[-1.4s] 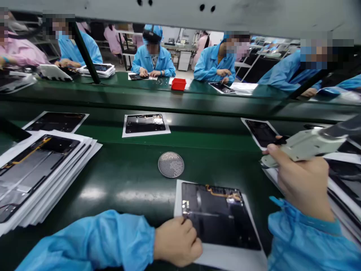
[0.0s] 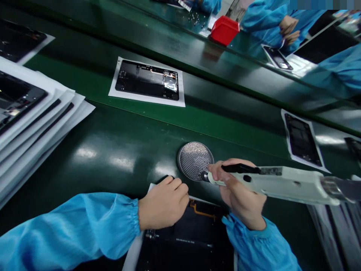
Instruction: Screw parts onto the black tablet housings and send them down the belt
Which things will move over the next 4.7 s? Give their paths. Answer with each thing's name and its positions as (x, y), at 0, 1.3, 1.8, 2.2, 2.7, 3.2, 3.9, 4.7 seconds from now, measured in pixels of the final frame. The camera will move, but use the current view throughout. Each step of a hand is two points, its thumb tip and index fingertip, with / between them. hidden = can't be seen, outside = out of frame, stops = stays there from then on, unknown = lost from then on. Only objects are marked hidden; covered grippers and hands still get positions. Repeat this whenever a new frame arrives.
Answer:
white electric screwdriver: (274, 184) (274, 234) (272, 235) (303, 206) (272, 185) (269, 184) (322, 250) (270, 234)
left hand: (183, 200)/(181, 199) (190, 218)/(184, 204) (192, 214)/(184, 207) (192, 215)/(191, 203) (192, 217)/(192, 202) (192, 217)/(192, 203) (188, 211)/(185, 204) (189, 211)/(184, 205)
right hand: (221, 172)/(227, 165) (218, 208)/(225, 199) (213, 208)/(219, 202) (236, 184)/(245, 176) (221, 172)/(229, 166) (220, 172)/(229, 166) (239, 206)/(249, 197) (213, 207)/(219, 198)

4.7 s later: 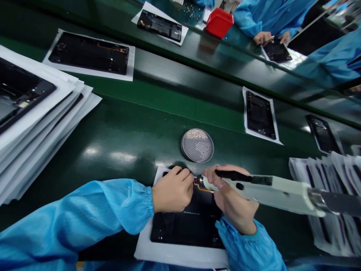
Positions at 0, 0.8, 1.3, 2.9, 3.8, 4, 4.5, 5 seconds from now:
white electric screwdriver: (262, 191) (261, 190) hidden (339, 146) hidden hidden (282, 149) (269, 148)
black tablet housing on white sheet: (189, 212) (189, 212) (190, 210) (150, 73) stops
black tablet housing on white sheet: (260, 114) (260, 114) (260, 114) (260, 114) (253, 146) (242, 202) (197, 204) (194, 199)
left hand: (193, 190)/(189, 186) (193, 189)/(188, 186) (188, 186)/(188, 181) (204, 107)/(202, 102) (220, 138)/(214, 123) (198, 176)/(202, 165) (177, 175)/(179, 175) (185, 171)/(184, 175)

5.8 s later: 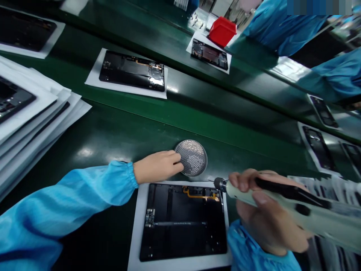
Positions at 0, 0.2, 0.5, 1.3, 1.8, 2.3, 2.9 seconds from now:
white electric screwdriver: (302, 211) (293, 218) (274, 212) (253, 205) (250, 204) (258, 182) (257, 180)
left hand: (176, 167)/(174, 171) (176, 177)/(176, 179) (184, 188)/(182, 188) (182, 196)/(179, 195) (182, 199)/(179, 197) (184, 198)/(185, 192) (184, 197)/(184, 191)
right hand: (255, 191)/(265, 178) (229, 194)/(237, 182) (218, 192)/(224, 181) (206, 190)/(210, 180) (203, 191)/(207, 185) (214, 168)/(222, 160) (212, 167)/(220, 160)

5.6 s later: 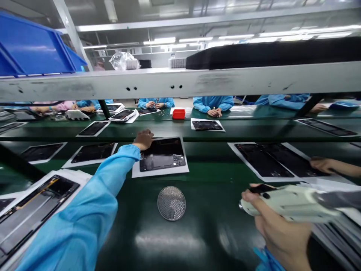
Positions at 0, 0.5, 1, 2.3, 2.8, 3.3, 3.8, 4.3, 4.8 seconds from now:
white electric screwdriver: (285, 203) (214, 189) (240, 189) (270, 196) (198, 197) (187, 202) (186, 203) (210, 222) (216, 226)
black tablet housing on white sheet: (162, 154) (148, 155) stops
black tablet housing on white sheet: (261, 160) (261, 160) (261, 160) outside outside outside outside outside outside
left hand: (153, 139)/(155, 139) (178, 185)/(178, 186) (244, 179)/(241, 173) (144, 245)/(151, 245) (171, 239)/(174, 237) (172, 241)/(170, 250) (172, 242)/(171, 249) (183, 245)/(183, 250) (190, 244)/(188, 247)
right hand: (241, 189)/(253, 186) (206, 194)/(205, 183) (237, 202)/(236, 191) (242, 197)/(247, 186) (183, 201)/(182, 192) (175, 208)/(173, 198) (174, 209)/(172, 199) (194, 223)/(193, 210) (193, 228)/(192, 216)

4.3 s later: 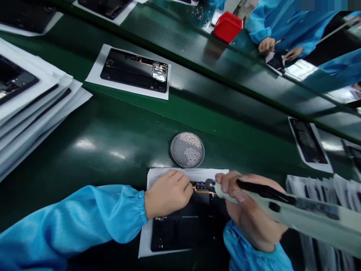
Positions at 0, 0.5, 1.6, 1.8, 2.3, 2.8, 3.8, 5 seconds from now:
white electric screwdriver: (293, 213) (279, 208) (263, 200) (264, 202) (267, 200) (248, 165) (250, 169) (255, 202)
left hand: (188, 187)/(185, 189) (193, 187)/(188, 186) (190, 195)/(186, 191) (190, 196)/(185, 193) (192, 196)/(187, 193) (193, 197)/(193, 190) (192, 200)/(192, 189) (189, 197)/(187, 191)
right hand: (236, 191)/(247, 180) (221, 188)/(228, 179) (215, 187)/(221, 178) (214, 186)/(221, 179) (224, 184)/(233, 173) (202, 161)/(207, 151) (204, 163)/(210, 152) (209, 187)/(214, 178)

